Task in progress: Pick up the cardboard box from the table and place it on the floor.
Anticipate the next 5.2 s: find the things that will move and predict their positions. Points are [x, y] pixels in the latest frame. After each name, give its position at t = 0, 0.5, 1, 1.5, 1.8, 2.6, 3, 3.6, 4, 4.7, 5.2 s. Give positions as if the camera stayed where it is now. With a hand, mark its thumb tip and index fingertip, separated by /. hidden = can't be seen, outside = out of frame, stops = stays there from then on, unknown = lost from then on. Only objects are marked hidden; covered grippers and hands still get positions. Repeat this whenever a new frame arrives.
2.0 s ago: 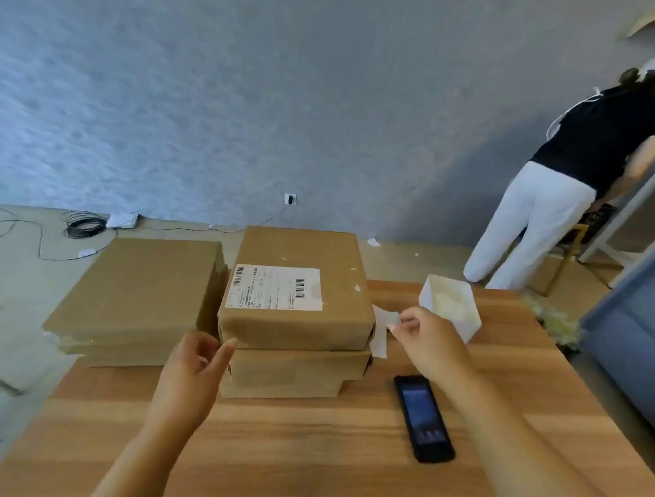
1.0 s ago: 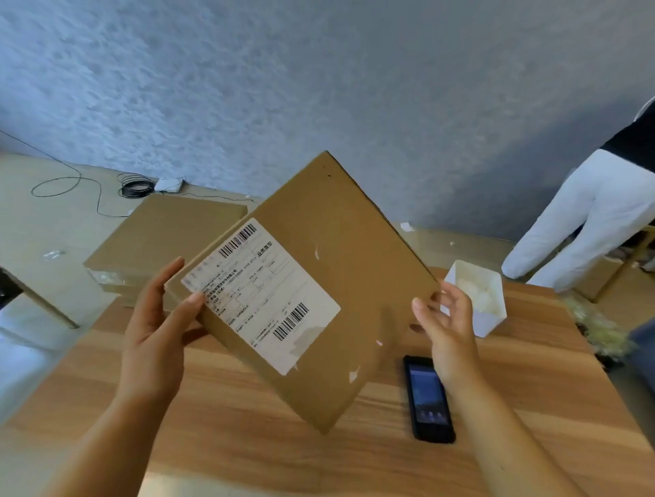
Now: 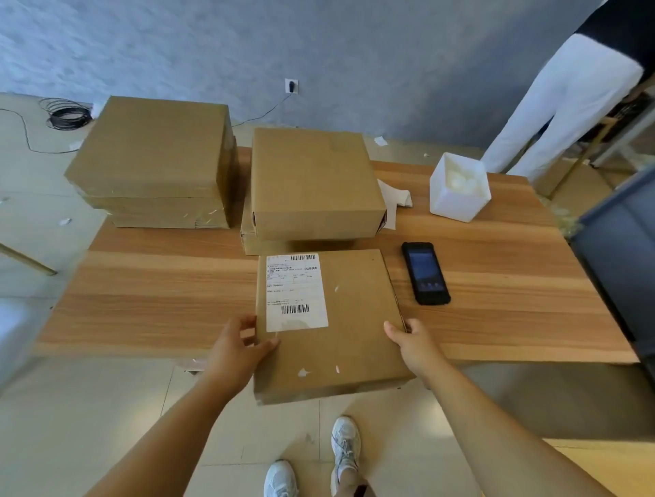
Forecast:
flat cardboard box with large corner shipping label: [330, 323] [322, 283] stops
black handheld scanner phone: [426, 273] [426, 273] [426, 273] [423, 276] [427, 256] [362, 275] [361, 274] [422, 286] [453, 296] [457, 287] [457, 287]
left hand: [276, 335]/[260, 317] [274, 301]/[261, 280] [342, 287]/[329, 271] [343, 288]/[331, 272] [335, 295]/[326, 279] [276, 315]/[258, 282] [275, 315]/[256, 283] [308, 287]/[305, 280] [359, 273]/[356, 263] [355, 260]/[350, 246] [362, 247]/[350, 248]
right hand: [382, 320]/[387, 321] [375, 288]/[376, 284] [415, 276]/[449, 270] [406, 282]/[436, 267] [402, 267]/[434, 247] [374, 304]/[366, 261] [373, 302]/[366, 258] [402, 300]/[437, 277] [432, 302]/[459, 295] [412, 238]/[424, 234] [379, 222]/[394, 222]

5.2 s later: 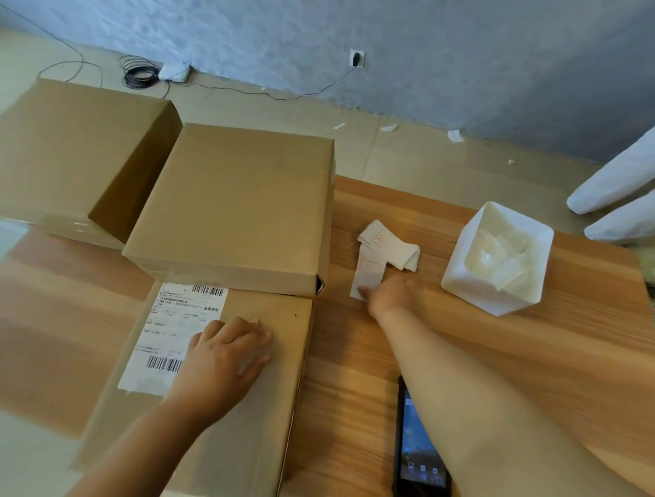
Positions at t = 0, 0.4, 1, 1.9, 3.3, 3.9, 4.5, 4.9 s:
white sticker label with red print: [367, 275] [384, 302] [321, 363] [217, 417] [185, 449] [179, 414] [142, 442] [145, 458]
left hand: [269, 357]/[268, 340] [250, 371]/[244, 334] [215, 389]/[220, 363] [143, 408]/[143, 430] [130, 388]/[145, 402] [145, 385]/[148, 406] [149, 426]/[164, 420] [148, 436]/[177, 420]
right hand: [358, 286]/[385, 287] [385, 314]/[388, 305] [338, 373]/[333, 361] [237, 423]/[228, 417] [214, 385]/[191, 392] [208, 384]/[222, 364] [182, 404]/[158, 421] [201, 409]/[175, 426]

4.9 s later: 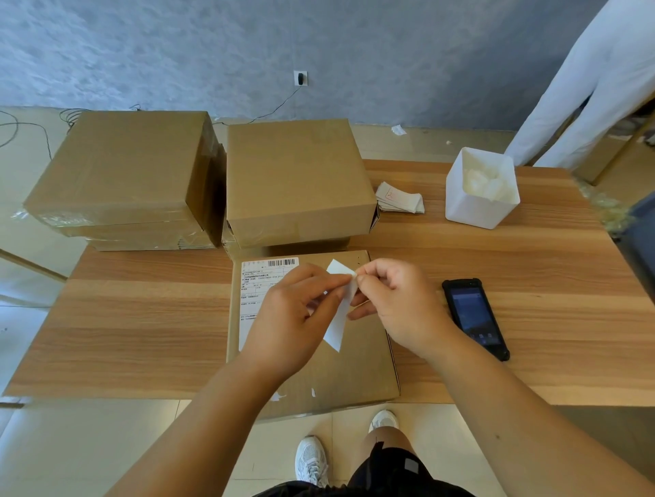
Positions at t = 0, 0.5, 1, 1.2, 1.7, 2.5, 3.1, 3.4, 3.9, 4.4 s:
white sticker label with red print: [339, 304] [335, 302] [343, 290] [341, 281] [331, 293] [334, 300] [338, 302] [341, 298] [346, 311] [340, 304]
left hand: [338, 288]/[354, 274] [339, 284]/[342, 281] [333, 288]/[336, 291] [330, 288]/[335, 288] [333, 285]/[334, 279] [328, 282]/[333, 278] [329, 285]/[331, 290] [329, 288]/[333, 291] [337, 291]/[341, 286] [334, 291]/[339, 285]
right hand: [357, 275]/[347, 286] [348, 282]/[336, 288] [340, 287]/[328, 290] [342, 283]/[329, 288] [341, 282]/[331, 286] [339, 281]/[326, 285] [333, 287]/[323, 289] [342, 286]/[329, 288] [347, 290]/[340, 294] [350, 288]/[336, 297]

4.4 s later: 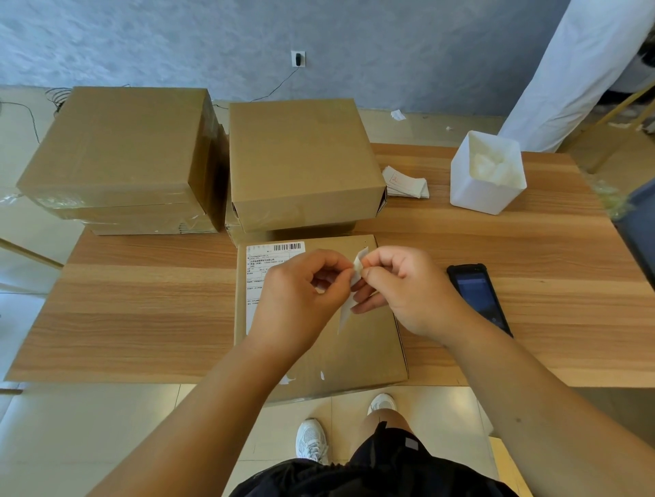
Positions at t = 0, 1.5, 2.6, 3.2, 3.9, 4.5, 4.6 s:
white sticker label with red print: [353, 287] [377, 270] [570, 193] [581, 182] [499, 201] [396, 243] [382, 250]
translucent sticker backing paper: hidden hidden [460, 165] [489, 168] hidden hidden hidden
left hand: [348, 273]/[354, 268] [367, 274]/[367, 268] [462, 177]/[461, 172] [490, 152]/[490, 158] [493, 178]/[491, 197] [371, 229]/[373, 231] [359, 237]/[359, 237]
right hand: [362, 272]/[349, 280] [371, 274]/[357, 274] [595, 204]/[585, 203] [590, 189]/[586, 185] [533, 210]/[522, 207] [447, 232]/[444, 221] [428, 241]/[432, 223]

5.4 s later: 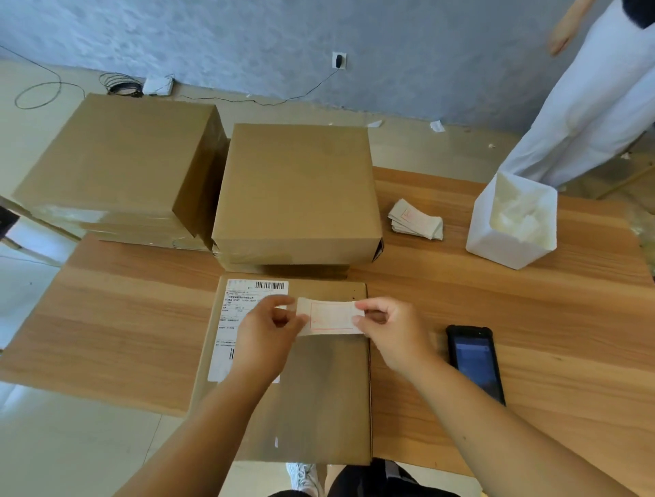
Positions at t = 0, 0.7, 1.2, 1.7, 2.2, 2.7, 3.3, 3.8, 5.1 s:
flat cardboard box with large corner shipping label: [289, 367] [289, 367] [289, 367] [291, 367] [221, 385] outside outside outside outside
white sticker label with red print: [331, 317] [330, 301] [326, 301] [326, 300] [257, 303] outside outside outside hidden
left hand: [302, 312]/[292, 303] [303, 298]/[302, 287] [289, 306]/[288, 284] [240, 324]/[205, 300] [134, 344]/[121, 335] outside outside outside outside
right hand: [353, 316]/[350, 302] [347, 301]/[350, 282] [361, 306]/[354, 283] [349, 304]/[368, 286] [284, 307]/[298, 278] outside outside outside outside

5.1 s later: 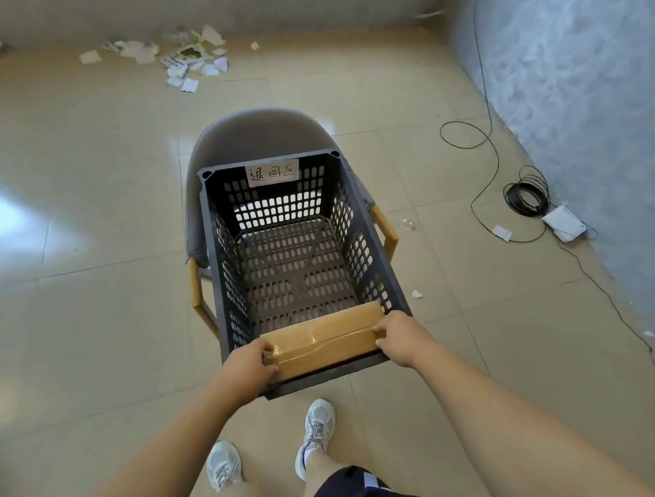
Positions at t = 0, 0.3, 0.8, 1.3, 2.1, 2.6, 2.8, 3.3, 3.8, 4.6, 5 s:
flat cardboard box with large corner shipping label: [322, 341] [321, 339] [309, 342] [289, 362] hidden hidden hidden hidden hidden hidden hidden
left hand: [275, 365]/[270, 346] [276, 356]/[269, 347] [274, 338]/[273, 320] [293, 449]/[300, 421] unknown
right hand: [379, 334]/[374, 322] [371, 322]/[374, 321] [368, 342]/[374, 336] outside unknown

